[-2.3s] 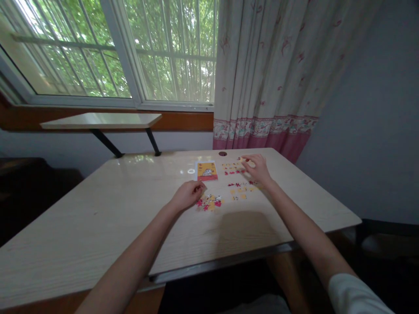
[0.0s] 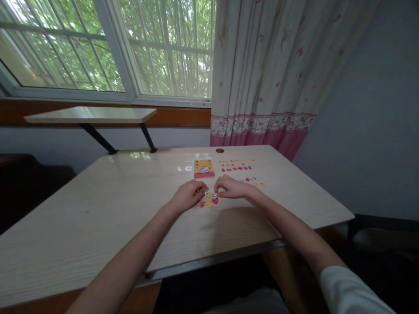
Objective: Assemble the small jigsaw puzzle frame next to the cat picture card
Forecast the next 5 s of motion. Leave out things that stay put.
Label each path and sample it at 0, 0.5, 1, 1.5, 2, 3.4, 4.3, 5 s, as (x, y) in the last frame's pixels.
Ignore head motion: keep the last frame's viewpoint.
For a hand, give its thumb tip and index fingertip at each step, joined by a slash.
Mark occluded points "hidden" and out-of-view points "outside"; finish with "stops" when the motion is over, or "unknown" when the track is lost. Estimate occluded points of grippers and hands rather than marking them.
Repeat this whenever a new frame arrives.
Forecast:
white patterned puzzle piece: (215, 194) (209, 191) (208, 184) (215, 178) (232, 165) (249, 192) hidden hidden
white patterned puzzle piece: hidden hidden hidden hidden hidden hidden (207, 193) (209, 184)
left hand: (203, 190)/(207, 192) (206, 191)/(208, 193) (205, 184)/(203, 188) (203, 182)/(203, 186) (198, 186)/(198, 189) (200, 188)/(199, 191) (200, 189)/(200, 192) (207, 186)/(206, 190)
right hand: (218, 196)/(216, 195) (211, 191)/(211, 190) (210, 188)/(209, 183) (217, 179)/(215, 175) (233, 165)/(231, 162) (253, 194)/(251, 191) (208, 195)/(206, 193) (213, 187)/(211, 184)

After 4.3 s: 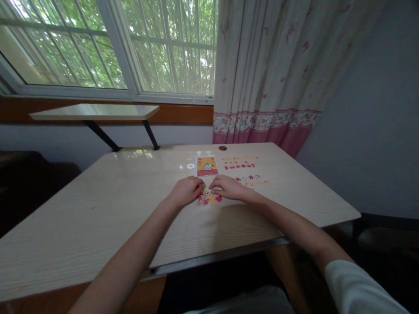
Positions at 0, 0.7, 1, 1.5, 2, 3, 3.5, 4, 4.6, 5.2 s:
white patterned puzzle piece: (210, 190) (213, 181) (215, 181) (229, 168) (230, 167) (262, 189) stops
yellow puzzle piece: hidden hidden hidden hidden hidden hidden (202, 187) (211, 186) (213, 186) (216, 183)
left hand: (203, 186)/(203, 189) (210, 183)/(209, 187) (210, 181)/(208, 185) (199, 183)/(200, 186) (196, 186)/(198, 185) (200, 191)/(206, 191) (200, 186)/(203, 188) (209, 185)/(211, 190) (213, 189)/(212, 192) (213, 186)/(213, 189)
right hand: (211, 192)/(209, 190) (216, 185)/(214, 181) (216, 185)/(215, 180) (228, 171)/(226, 166) (230, 170)/(228, 166) (264, 191)/(262, 189) (246, 175)/(245, 177) (218, 190)/(217, 182) (218, 185)/(216, 183) (219, 186)/(217, 180)

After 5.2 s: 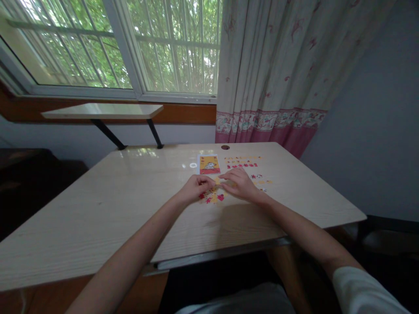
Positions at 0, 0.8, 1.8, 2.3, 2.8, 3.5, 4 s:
yellow puzzle piece: (218, 181) (236, 167) (255, 161) stops
yellow puzzle piece: hidden hidden hidden hidden hidden (202, 188) (209, 183)
left hand: (216, 184)/(215, 187) (199, 183)/(199, 186) (200, 187)/(203, 184) (201, 187)/(203, 185) (200, 187)/(204, 187) (199, 190)/(203, 188) (206, 183)/(208, 182)
right hand: (221, 184)/(220, 179) (236, 170)/(235, 165) (256, 162)/(255, 161) (258, 164)/(255, 162) (258, 164)/(256, 162) (224, 184)/(220, 185) (220, 187)/(216, 184)

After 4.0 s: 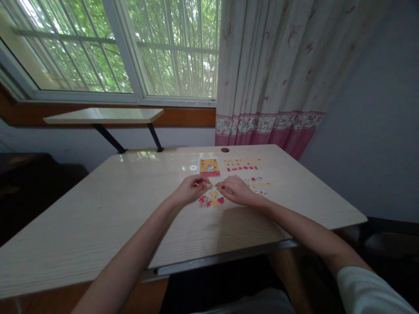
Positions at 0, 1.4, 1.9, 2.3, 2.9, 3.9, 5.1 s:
yellow puzzle piece: (209, 186) (234, 172) (249, 174) (274, 189) (272, 192) stops
yellow puzzle piece: hidden hidden hidden hidden hidden (215, 194) (215, 185)
left hand: (206, 187)/(208, 185) (199, 185)/(201, 185) (199, 190)/(202, 190) (200, 191)/(203, 192) (209, 192)/(211, 190) (213, 193)/(213, 193) (214, 185)/(212, 188)
right hand: (220, 190)/(216, 187) (234, 176)/(233, 171) (249, 177)/(249, 175) (275, 192)/(274, 192) (262, 190)/(264, 189) (218, 192)/(216, 192) (216, 188)/(214, 183)

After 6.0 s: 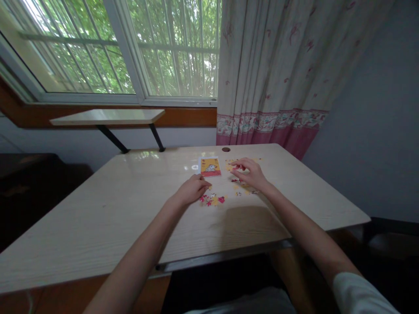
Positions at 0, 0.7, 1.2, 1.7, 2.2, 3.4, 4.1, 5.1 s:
yellow puzzle piece: (231, 168) (280, 183) stops
yellow puzzle piece: hidden hidden (202, 185) (213, 182) (216, 185) (233, 164) (268, 183) (277, 188)
left hand: (207, 187)/(212, 186) (203, 188)/(205, 186) (205, 187)/(205, 188) (212, 183)/(208, 183) (214, 186)/(209, 188) (204, 189)/(206, 191) (205, 196)/(209, 196) (208, 200)/(207, 200)
right hand: (232, 171)/(231, 165) (281, 186)/(279, 184) (262, 180)/(261, 179) (217, 189)/(216, 181) (218, 188)/(219, 182) (235, 167)/(235, 163) (270, 183)/(269, 182) (254, 188)/(253, 187)

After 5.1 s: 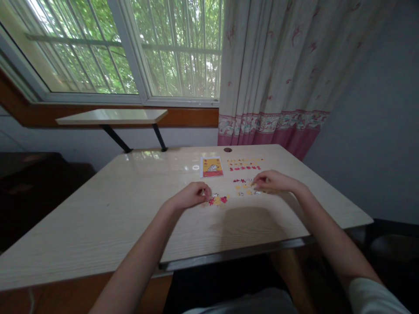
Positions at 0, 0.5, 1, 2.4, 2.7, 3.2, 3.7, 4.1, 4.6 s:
yellow puzzle piece: hidden (218, 189) (217, 190) (218, 183) (232, 171) (233, 172) (266, 178) (288, 184) (289, 183)
left hand: (211, 199)/(209, 200) (217, 191)/(214, 191) (216, 190)/(217, 192) (217, 184)/(213, 186) (212, 184)/(212, 187) (208, 189)/(210, 192) stops
right hand: (256, 188)/(255, 187) (220, 189)/(219, 191) (218, 191)/(218, 193) (223, 185)/(221, 181) (233, 174)/(230, 169) (233, 174)/(231, 170) (268, 179)/(266, 177) (290, 186)/(288, 185) (289, 185)/(287, 184)

